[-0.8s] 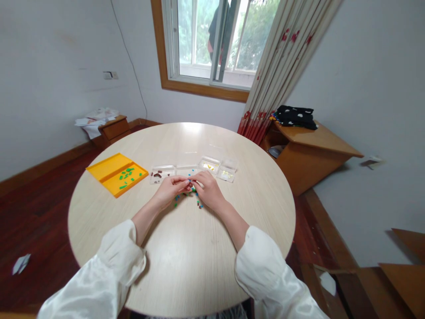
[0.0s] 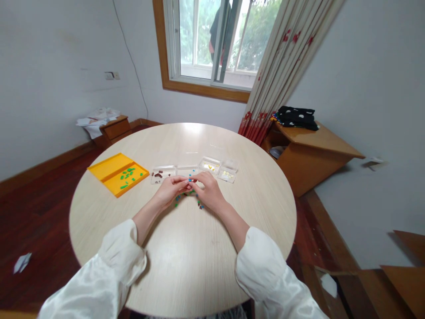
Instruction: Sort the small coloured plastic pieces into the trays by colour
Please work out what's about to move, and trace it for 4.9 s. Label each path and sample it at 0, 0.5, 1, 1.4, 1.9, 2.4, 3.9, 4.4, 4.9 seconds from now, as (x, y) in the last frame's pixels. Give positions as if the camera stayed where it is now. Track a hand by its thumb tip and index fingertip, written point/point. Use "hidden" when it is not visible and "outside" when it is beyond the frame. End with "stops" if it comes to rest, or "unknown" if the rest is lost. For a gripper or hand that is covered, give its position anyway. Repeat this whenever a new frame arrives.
stack of small blue plastic pieces: (190, 180) (189, 180) (189, 181) (185, 177) (181, 180) stops
left hand: (191, 182)/(191, 183) (190, 181)/(189, 181) (190, 181)/(187, 182) (186, 178)/(184, 175) (181, 176)/(180, 174) (185, 178)/(182, 176) (166, 168)/(166, 170) (165, 168)/(159, 175) (165, 168)/(160, 175)
right hand: (190, 182)/(187, 181) (192, 181)/(187, 180) (191, 182)/(187, 182) (191, 181)/(186, 180) (192, 181)/(187, 180) (191, 182)/(186, 179) (196, 179)/(193, 167) (204, 185)/(198, 190) (200, 196)/(197, 196)

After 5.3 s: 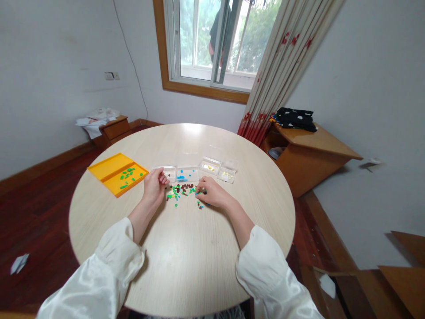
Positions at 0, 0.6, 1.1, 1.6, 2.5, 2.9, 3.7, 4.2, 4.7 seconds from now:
left hand: (165, 168)/(159, 175) (187, 177)/(184, 181) (191, 183)/(189, 182) (183, 178)/(182, 175) (179, 176)/(179, 173) (178, 175)/(178, 173) (174, 173)/(172, 173) (177, 174)/(176, 173) (179, 177)/(180, 175)
right hand: (197, 196)/(196, 195) (195, 182)/(194, 184) (192, 183)/(189, 184) (205, 192)/(200, 194) (202, 204)/(200, 207) (197, 196)/(195, 197) (180, 203)/(174, 202) (180, 203)/(180, 205) (201, 183)/(198, 186)

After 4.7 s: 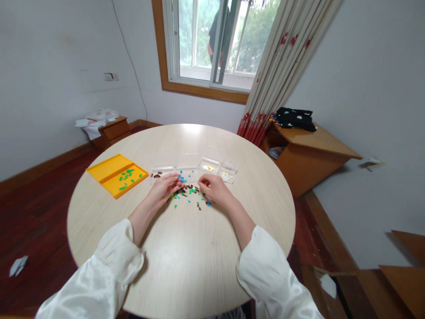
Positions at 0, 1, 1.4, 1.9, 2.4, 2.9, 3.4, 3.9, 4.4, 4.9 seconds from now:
small blue plastic piece: hidden hidden hidden hidden (188, 201) (188, 199) (189, 187) (189, 184) stops
left hand: (178, 178)/(179, 176) (179, 177)/(178, 179) (179, 180)/(181, 176) (181, 182)/(183, 177) (182, 181)/(182, 177) (183, 182)/(184, 177) (184, 181)/(184, 177) (189, 185)/(187, 183) stops
right hand: (200, 184)/(197, 186) (209, 190)/(206, 189) (210, 193)/(207, 195) (207, 190)/(204, 190) (198, 198)/(195, 199) (191, 202)/(186, 203) (193, 187)/(189, 187) (191, 184)/(189, 185) stops

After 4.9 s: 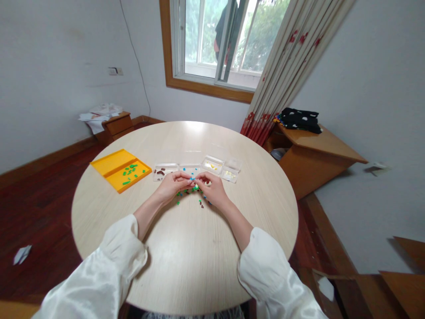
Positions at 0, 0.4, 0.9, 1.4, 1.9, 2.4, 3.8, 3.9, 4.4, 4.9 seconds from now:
small blue plastic piece: (193, 180) (193, 179) (193, 179) (193, 180) (193, 181) (193, 179) (190, 177) (189, 176) (182, 172) (180, 173)
left hand: (193, 181)/(189, 179) (193, 181)/(189, 179) (193, 180)/(190, 179) (194, 180)/(190, 179) (195, 181)/(191, 178) (194, 180)/(190, 178) (193, 178)/(190, 175) (191, 176)/(188, 175) (185, 170)/(182, 174) (184, 169)/(180, 173)
right hand: (195, 180)/(194, 182) (194, 181)/(193, 182) (195, 181)/(193, 182) (195, 182)/(192, 182) (195, 182)/(192, 183) (196, 180)/(194, 179) (199, 177)/(195, 177) (200, 177)/(195, 177) (201, 177)/(196, 172) (199, 179)/(199, 163)

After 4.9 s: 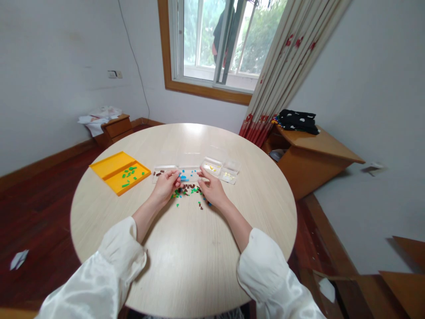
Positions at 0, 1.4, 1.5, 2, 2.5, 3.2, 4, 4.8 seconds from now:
small blue plastic piece: hidden hidden hidden hidden hidden hidden (205, 193) (195, 182)
left hand: (184, 171)/(180, 175) (189, 177)/(190, 177) (190, 177)/(190, 177) (186, 174)/(186, 171) (179, 171)/(181, 171) (179, 170)/(183, 169) (177, 168)/(183, 169) (199, 188)/(196, 184)
right hand: (198, 180)/(198, 165) (191, 184)/(184, 176) (191, 184)/(185, 176) (195, 178)/(193, 168) (194, 179)/(195, 165) (193, 179)/(193, 167) (208, 192)/(203, 193) (195, 181)/(194, 184)

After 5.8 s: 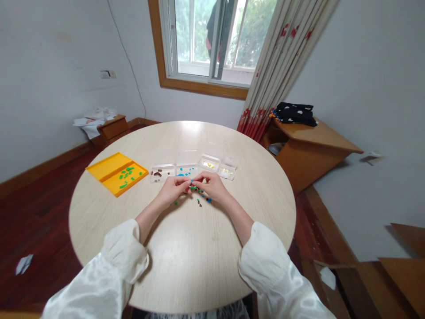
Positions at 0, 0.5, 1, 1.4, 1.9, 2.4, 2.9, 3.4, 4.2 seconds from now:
small blue plastic piece: (191, 183) (183, 177) hidden hidden hidden hidden hidden hidden hidden
left hand: (195, 183)/(196, 185) (187, 177)/(183, 177) (182, 172)/(178, 172) (179, 169)/(176, 173) (173, 165)/(170, 177) (178, 169)/(174, 173) (184, 179)/(185, 175) (187, 179)/(185, 178) (192, 185)/(191, 187)
right hand: (192, 183)/(191, 183) (204, 188)/(200, 190) (205, 189)/(202, 190) (203, 190)/(198, 190) (203, 193)/(201, 195) (206, 196)/(202, 198) (205, 197)/(201, 200) (204, 197)/(203, 202) (193, 184)/(189, 186)

